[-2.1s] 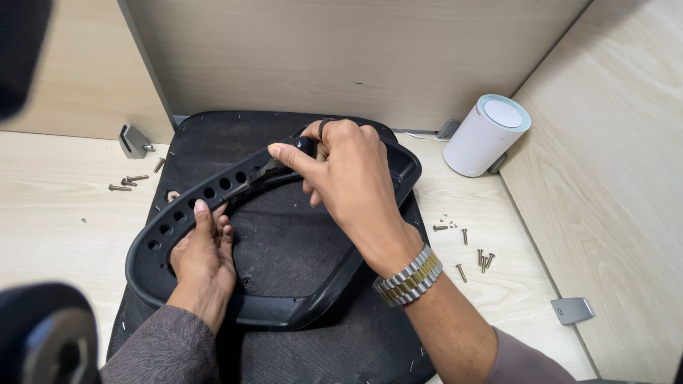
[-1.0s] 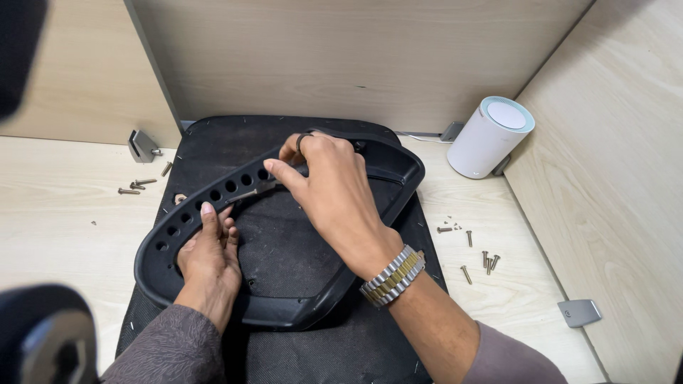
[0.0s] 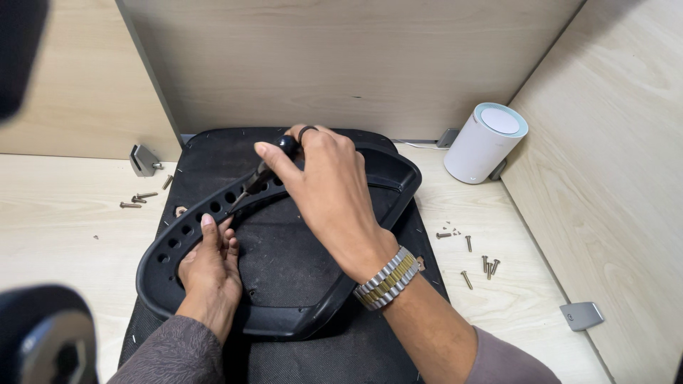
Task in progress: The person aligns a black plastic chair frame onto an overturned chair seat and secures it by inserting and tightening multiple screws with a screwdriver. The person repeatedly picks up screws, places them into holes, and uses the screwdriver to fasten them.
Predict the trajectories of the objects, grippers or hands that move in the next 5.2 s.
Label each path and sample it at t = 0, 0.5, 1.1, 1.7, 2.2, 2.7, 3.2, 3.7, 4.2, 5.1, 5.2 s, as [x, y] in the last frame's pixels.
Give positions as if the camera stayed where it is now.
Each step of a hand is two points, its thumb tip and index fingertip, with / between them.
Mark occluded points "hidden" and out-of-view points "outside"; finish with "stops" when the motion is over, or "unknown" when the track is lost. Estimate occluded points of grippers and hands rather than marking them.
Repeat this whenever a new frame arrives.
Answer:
black-handled screwdriver: [259, 176] [261, 175] [255, 174] [263, 176] [251, 182] [248, 178] [237, 176] [249, 172] [254, 170] [262, 185] [280, 178]
right hand: [257, 140]/[284, 146] [271, 150]/[283, 143] [271, 163]/[265, 135] [263, 152]/[290, 164] [260, 155]/[269, 144] [246, 163]/[253, 147] [219, 151]/[248, 151] [254, 161]/[250, 134] [263, 157]/[259, 137] [267, 160]/[282, 171] [298, 152]/[303, 164]

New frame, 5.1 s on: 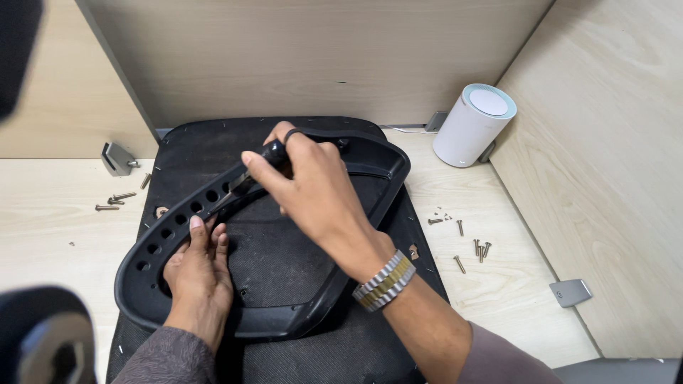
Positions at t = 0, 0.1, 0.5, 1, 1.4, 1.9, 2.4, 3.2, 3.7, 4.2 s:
black-handled screwdriver: [243, 183] [262, 175] [296, 224] [301, 237] [323, 237] [329, 237] stops
black plastic chair armrest frame: [226, 198] [227, 198] [241, 191] [247, 192] [265, 191] [281, 191] [287, 182] [290, 185] [289, 187] [292, 192]
left hand: [194, 220]/[205, 218] [196, 221]/[208, 220] [202, 218]/[212, 218] [261, 233]/[267, 223] [309, 244]/[306, 228] [409, 232]/[413, 220] [416, 236]/[414, 227] stops
right hand: [248, 157]/[265, 167] [281, 147]/[287, 158] [321, 230]/[322, 213] [332, 232]/[331, 234] [381, 243]/[375, 217] [463, 228]/[457, 223] [458, 220]/[462, 215] [460, 222]/[461, 219] [458, 222]/[460, 223] [453, 211]/[451, 213]

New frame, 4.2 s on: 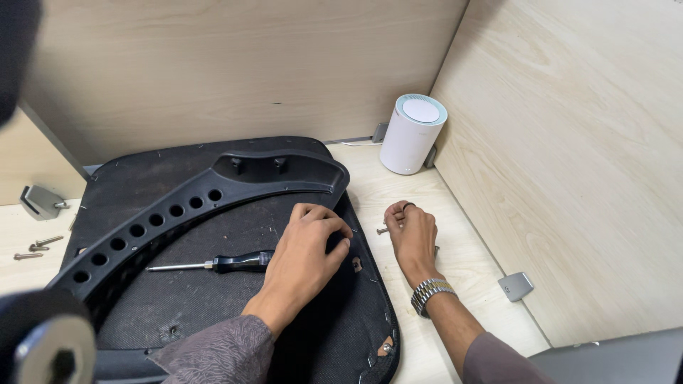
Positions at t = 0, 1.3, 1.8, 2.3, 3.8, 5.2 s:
black plastic chair armrest frame: [184, 218] [114, 237] [114, 237] [114, 237] [170, 211] [168, 215]
tiny silver screw: [386, 218] [147, 270] [148, 263] [185, 238] [214, 202] [215, 203]
left hand: [345, 244]/[344, 237] [150, 267]/[167, 265] [151, 264]/[164, 262] [187, 238]/[201, 243] [201, 211]/[215, 214] [198, 210]/[214, 211]
right hand: [389, 216]/[389, 218] [147, 270]/[146, 264] [147, 259]/[147, 256] [185, 236]/[189, 232] [218, 199]/[220, 194] [219, 200]/[221, 194]

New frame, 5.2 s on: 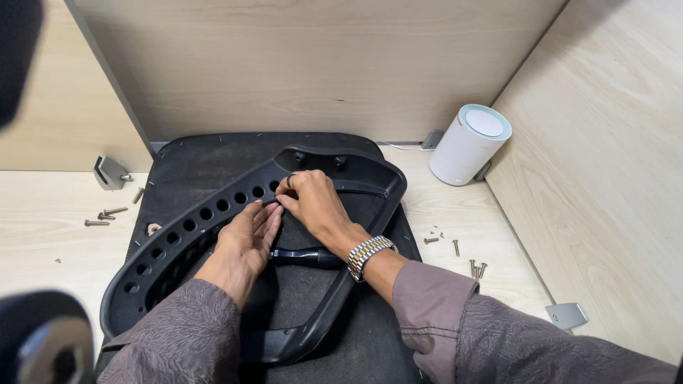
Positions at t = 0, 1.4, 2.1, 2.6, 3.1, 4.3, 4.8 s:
black-handled screwdriver: [284, 256] [300, 234] [331, 179] [328, 176] [328, 177] [306, 171] [314, 181]
tiny silver screw: [277, 198] hidden [282, 204] [280, 200] [279, 201] [272, 215] [272, 215]
left hand: [255, 201]/[268, 204] [247, 198]/[254, 208] [268, 209]/[265, 216] [267, 207]/[264, 217] [266, 209]/[264, 218] [258, 201]/[258, 208] [255, 209]/[258, 215]
right hand: [279, 196]/[281, 189] [309, 234]/[317, 213] [345, 162]/[361, 158] [339, 160]/[356, 156] [342, 161]/[358, 155] [317, 155]/[322, 125] [328, 170]/[335, 141]

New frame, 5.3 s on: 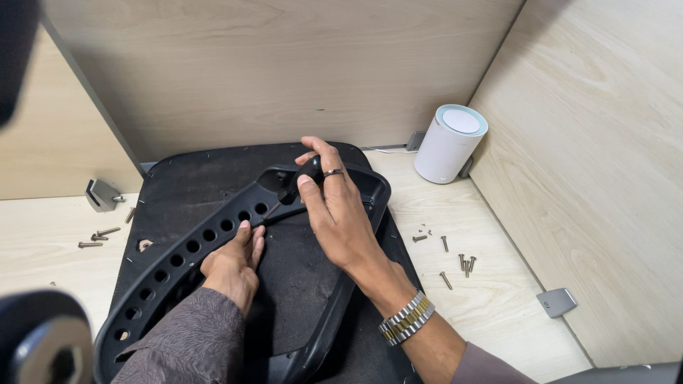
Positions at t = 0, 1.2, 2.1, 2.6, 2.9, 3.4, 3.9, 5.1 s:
black-handled screwdriver: [290, 189] [293, 188] [278, 182] [279, 193] [282, 188] [289, 191] [281, 188] [283, 190]
right hand: [298, 174]/[305, 135] [291, 166]/[306, 154] [279, 158]/[287, 147] [275, 165]/[306, 170] [285, 168]/[285, 145] [285, 159]/[310, 162] [283, 160]/[320, 179] [277, 159]/[297, 152]

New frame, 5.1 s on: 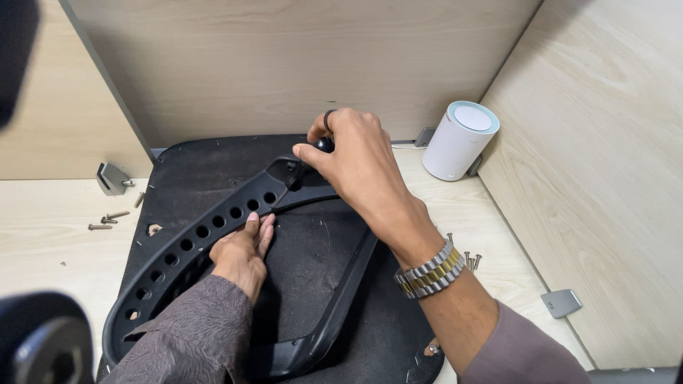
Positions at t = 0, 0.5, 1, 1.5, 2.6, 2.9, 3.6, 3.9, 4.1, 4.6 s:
right hand: [293, 144]/[313, 138] [299, 140]/[324, 150] [296, 141]/[301, 126] [301, 130]/[338, 154] [295, 141]/[333, 170] [300, 147]/[310, 145] [302, 145]/[333, 164] [309, 153]/[315, 136] [317, 146]/[316, 127] [303, 131]/[327, 151]

